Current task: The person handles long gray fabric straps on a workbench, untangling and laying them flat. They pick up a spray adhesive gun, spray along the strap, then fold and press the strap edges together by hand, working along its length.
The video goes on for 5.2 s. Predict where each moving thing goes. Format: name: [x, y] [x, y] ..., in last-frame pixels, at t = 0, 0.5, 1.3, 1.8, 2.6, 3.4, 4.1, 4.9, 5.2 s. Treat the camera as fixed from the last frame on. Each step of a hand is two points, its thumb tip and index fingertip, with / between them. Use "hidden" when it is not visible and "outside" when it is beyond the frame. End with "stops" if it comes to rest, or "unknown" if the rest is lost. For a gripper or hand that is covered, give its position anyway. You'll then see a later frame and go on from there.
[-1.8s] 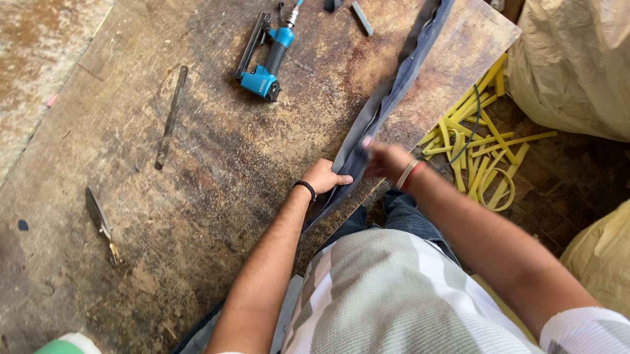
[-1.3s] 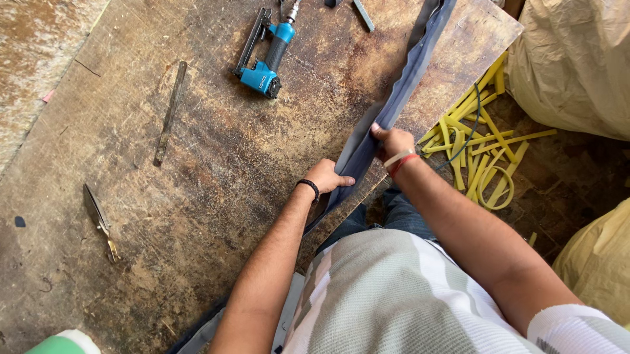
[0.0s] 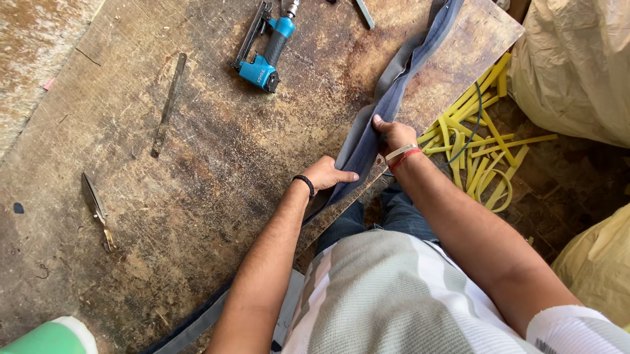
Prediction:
long gray-blue fabric strap: [364, 141] [375, 127] [372, 108] [367, 110] [352, 106] [365, 107] [348, 96] [357, 95] [326, 94]
left hand: [356, 180]/[348, 176] [348, 189]/[339, 184] [349, 182]/[341, 178] [348, 196]/[331, 187] [342, 182]/[337, 178] [337, 196]/[325, 190] [336, 178]/[336, 175] [337, 200]/[324, 193] [327, 183]/[322, 179]
right hand: [374, 113]/[375, 117] [396, 81]/[400, 88] [363, 116]/[363, 124] [368, 104]/[369, 110] [340, 143]/[342, 143] [368, 89]/[370, 92] [334, 151]/[339, 153] [346, 110]/[350, 112] [316, 161]/[321, 162]

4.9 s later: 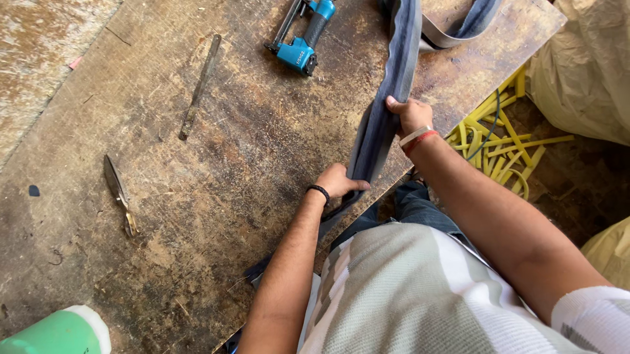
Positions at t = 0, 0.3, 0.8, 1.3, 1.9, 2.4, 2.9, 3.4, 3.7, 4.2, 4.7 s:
long gray-blue fabric strap: [396, 79] [364, 77] [376, 90] [380, 91] [380, 91] [385, 96] [387, 94] [369, 116] [376, 110] [356, 117] [326, 131]
left hand: [368, 188]/[352, 181] [359, 169]/[352, 167] [360, 174]/[356, 170] [366, 185]/[356, 179] [359, 160]/[355, 163] [366, 168]/[363, 166] [370, 185]/[359, 176] [355, 196]/[341, 196] [353, 199]/[335, 196] [336, 207]/[317, 205] [321, 198]/[319, 196]
right hand: [386, 93]/[389, 96] [352, 145]/[355, 147] [359, 136]/[361, 139] [365, 124]/[369, 130] [354, 131]/[356, 136] [366, 127]/[366, 130] [371, 126]/[371, 129] [351, 177]/[347, 174] [369, 129]/[363, 127] [365, 97]/[357, 100] [316, 188]/[318, 189]

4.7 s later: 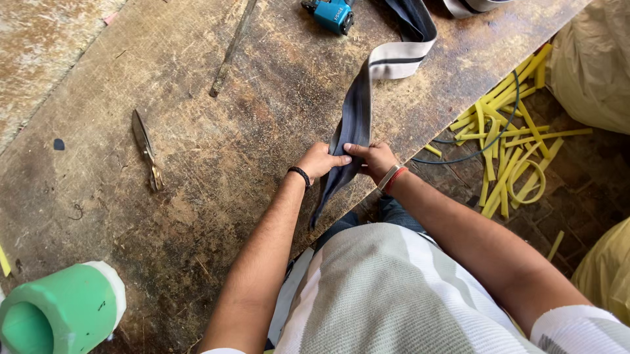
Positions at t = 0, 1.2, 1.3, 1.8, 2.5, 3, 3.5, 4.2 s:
long gray-blue fabric strap: [360, 88] [369, 80] [364, 79] [381, 76] [370, 75] [368, 81] [357, 72] [331, 93]
left hand: [350, 159]/[347, 159] [361, 160]/[353, 161] [359, 158]/[352, 159] [366, 166]/[360, 165] [344, 148]/[338, 144] [308, 177]/[303, 168] [237, 217]/[237, 214] [303, 168]/[290, 148]
right hand: [348, 145]/[348, 149] [357, 117]/[358, 123] [350, 144]/[352, 139] [364, 122]/[365, 124] [344, 124]/[343, 128] [359, 88]/[355, 92] [359, 74]/[355, 79] [305, 136]/[298, 140]

